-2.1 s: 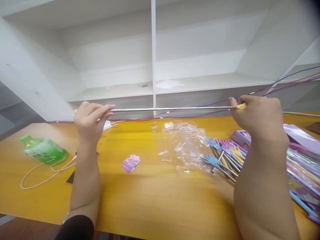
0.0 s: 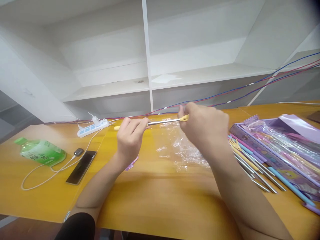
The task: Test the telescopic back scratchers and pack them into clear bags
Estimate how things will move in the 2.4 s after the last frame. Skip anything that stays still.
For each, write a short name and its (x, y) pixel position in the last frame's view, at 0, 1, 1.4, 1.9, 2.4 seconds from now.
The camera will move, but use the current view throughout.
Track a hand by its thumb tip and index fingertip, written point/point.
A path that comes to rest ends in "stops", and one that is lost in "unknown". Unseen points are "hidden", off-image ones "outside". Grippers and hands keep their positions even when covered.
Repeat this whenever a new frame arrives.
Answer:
yellow telescopic back scratcher: (157, 123) (151, 123) (154, 128) (155, 126) (145, 141)
left hand: (145, 124)/(152, 123) (147, 124)/(149, 122) (152, 131)/(150, 130) (154, 135)/(155, 132) (153, 142)/(142, 146)
right hand: (182, 110)/(187, 117) (170, 124)/(172, 123) (170, 117)/(177, 124) (149, 132)/(149, 137) (155, 141)/(158, 136)

